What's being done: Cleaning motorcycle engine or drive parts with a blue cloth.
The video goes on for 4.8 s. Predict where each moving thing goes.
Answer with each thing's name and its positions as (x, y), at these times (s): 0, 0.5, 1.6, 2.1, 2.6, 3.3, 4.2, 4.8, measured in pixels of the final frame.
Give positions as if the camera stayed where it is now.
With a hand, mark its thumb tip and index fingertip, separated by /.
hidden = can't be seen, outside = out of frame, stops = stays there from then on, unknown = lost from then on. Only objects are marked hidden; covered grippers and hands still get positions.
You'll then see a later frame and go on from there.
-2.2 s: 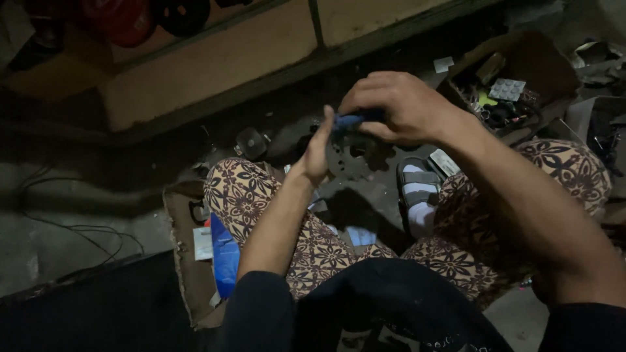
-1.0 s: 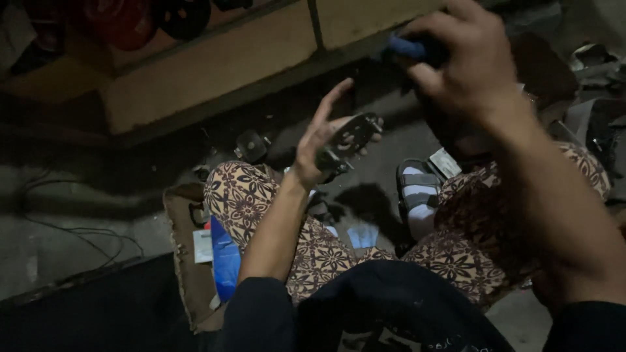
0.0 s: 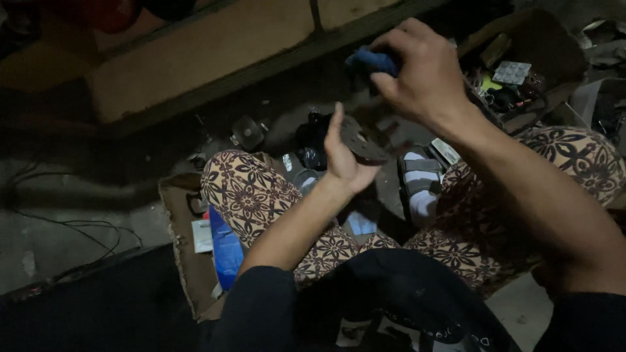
round perforated metal clutch plate: (360, 141) (339, 115) (361, 115) (329, 114) (335, 115) (310, 107) (312, 103) (293, 102)
blue cloth: (374, 64) (371, 97) (384, 120) (443, 66) (354, 94) (400, 61) (346, 133) (377, 108)
left hand: (331, 106)/(377, 97) (299, 100)/(334, 68) (381, 148)/(340, 68) (325, 140)/(318, 55) (317, 141)/(334, 61) (303, 138)/(308, 56) (326, 140)/(298, 57) (294, 144)/(274, 53)
right hand: (376, 83)/(377, 50) (361, 105)/(354, 89) (366, 102)/(367, 98) (445, 17)/(438, 14) (365, 115)/(358, 88) (398, 52)/(395, 35) (342, 128)/(344, 102) (381, 78)/(381, 81)

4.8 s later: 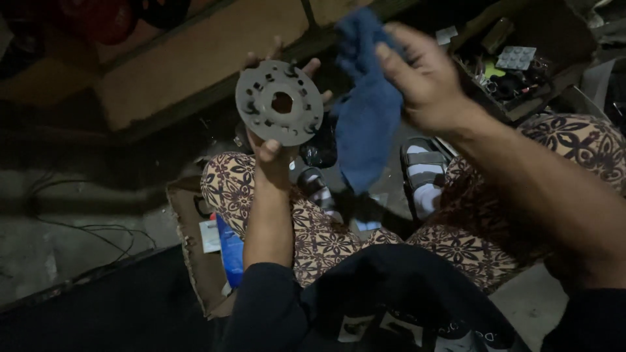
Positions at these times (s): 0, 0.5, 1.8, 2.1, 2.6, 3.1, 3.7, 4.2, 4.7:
round perforated metal clutch plate: (281, 103) (299, 93) (283, 91) (292, 99) (297, 95) (290, 96) (308, 105) (308, 103) (302, 100)
blue cloth: (367, 103) (325, 117) (369, 109) (340, 90) (333, 100) (348, 105) (361, 102) (368, 99) (341, 119)
left hand: (284, 145)/(259, 54) (278, 113)/(273, 55) (258, 135)/(246, 50) (286, 151)/(252, 50) (309, 149)/(265, 68) (309, 148)/(251, 73) (278, 135)/(273, 59) (278, 135)/(294, 60) (321, 143)/(263, 74)
right hand: (368, 73)/(370, 76) (339, 144)/(322, 105) (356, 126)/(357, 99) (345, 117)/(342, 70) (337, 125)/(330, 102) (337, 126)/(338, 94) (354, 129)/(350, 122) (353, 127)/(356, 109) (341, 139)/(334, 107)

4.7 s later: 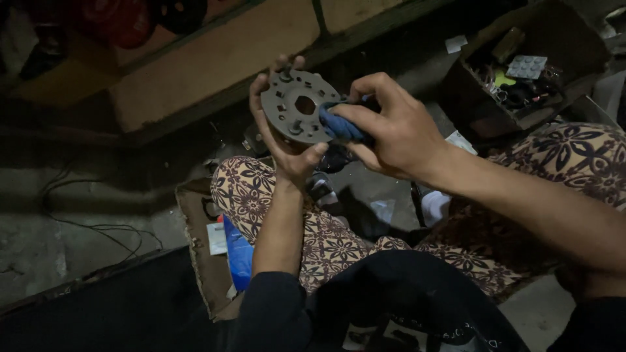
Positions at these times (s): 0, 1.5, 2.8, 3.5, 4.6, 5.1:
round perforated metal clutch plate: (303, 106) (315, 107) (343, 144) (323, 122) (346, 136) (330, 86)
blue cloth: (342, 123) (361, 125) (360, 88) (348, 126) (381, 84) (319, 124)
left hand: (322, 147)/(266, 81) (350, 142)/(284, 74) (303, 148)/(356, 109) (291, 138)/(313, 75) (301, 151)/(360, 103) (316, 133)/(346, 107)
right hand: (344, 143)/(335, 112) (353, 138)/(347, 115) (371, 80)/(369, 63) (361, 149)/(337, 115) (375, 117)/(365, 69) (346, 151)/(325, 120)

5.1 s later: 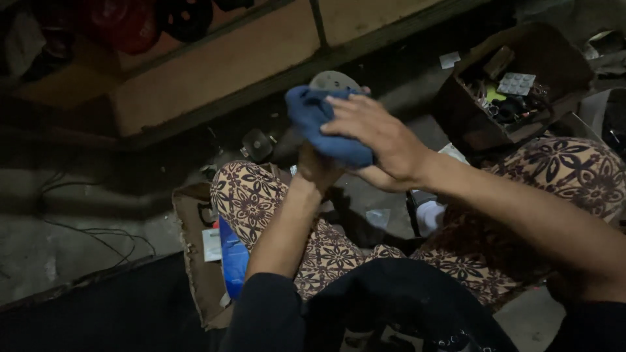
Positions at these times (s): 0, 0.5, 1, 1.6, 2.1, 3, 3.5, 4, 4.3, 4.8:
round perforated metal clutch plate: (335, 90) (296, 92) (341, 104) (367, 94) (354, 116) (329, 114) (351, 91) (345, 98) (340, 101) (345, 99)
blue cloth: (325, 125) (349, 109) (378, 115) (392, 128) (388, 152) (351, 168) (302, 125) (317, 119) (304, 115) (287, 112)
left hand: (319, 135)/(349, 112) (306, 118)/(282, 73) (362, 137)/(305, 74) (379, 157)/(303, 84) (370, 169)/(297, 83) (292, 135)/(332, 109) (281, 112)/(289, 106) (327, 109)/(306, 77) (313, 102)/(303, 95) (286, 97)/(287, 101)
right hand: (350, 153)/(332, 121) (356, 120)/(350, 83) (361, 122)/(356, 89) (390, 100)/(372, 86) (382, 108)/(350, 102) (346, 138)/(352, 85) (362, 107)/(374, 72) (357, 119)/(364, 78) (353, 123)/(358, 80) (357, 117)/(361, 75)

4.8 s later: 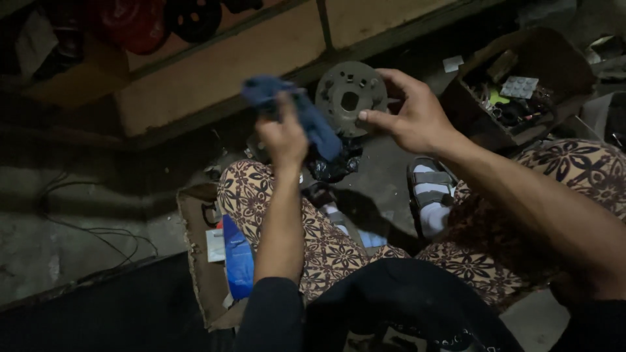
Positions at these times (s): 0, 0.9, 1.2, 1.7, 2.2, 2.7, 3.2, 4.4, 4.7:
round perforated metal clutch plate: (350, 100) (347, 110) (362, 113) (350, 94) (347, 115) (346, 89) outside hidden hidden
blue cloth: (291, 112) (310, 99) (341, 107) (308, 110) (321, 117) (277, 120) (313, 131) (343, 128) (356, 128)
left hand: (290, 97)/(291, 102) (319, 104)/(305, 88) (346, 122)/(343, 102) (300, 104)/(290, 84) (320, 113)/(312, 97) (244, 98)/(255, 91) (277, 101)/(286, 89) (315, 99)/(327, 95) (326, 95)/(341, 90)
right hand: (361, 118)/(366, 76) (362, 128)/(359, 92) (361, 127)/(361, 94) (371, 99)/(371, 68) (361, 126)/(357, 93) (360, 100)/(354, 92) (402, 12)/(392, 3) outside outside

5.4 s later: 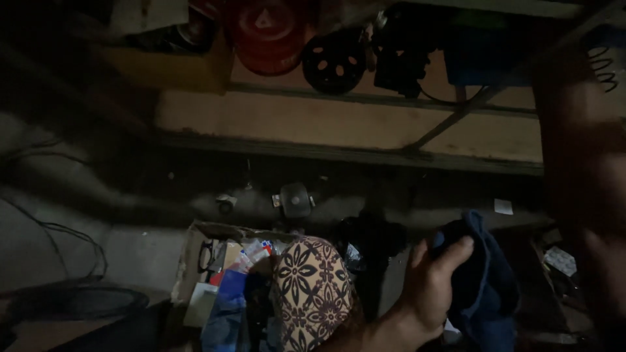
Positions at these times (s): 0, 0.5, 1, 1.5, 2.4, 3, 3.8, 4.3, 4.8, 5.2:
blue cloth: (481, 284) (510, 299) (480, 277) (486, 259) (463, 269) (436, 274) (448, 272) (447, 269) (441, 273) (438, 269)
small dark metal part: hidden hidden hidden hidden hidden hidden (607, 323) (610, 321) (573, 305) (564, 301)
left hand: (462, 240)/(464, 234) (493, 277)/(464, 298) (446, 241)/(435, 230) (468, 261)/(494, 234) (464, 270)/(470, 249) (427, 246)/(440, 244) (439, 254)/(452, 254) (438, 254)/(451, 256) (437, 259)/(445, 253) (433, 258)/(438, 253)
right hand: (570, 234)/(581, 220) (483, 259)/(464, 281) (507, 230)/(521, 222) (499, 263)/(482, 237) unknown

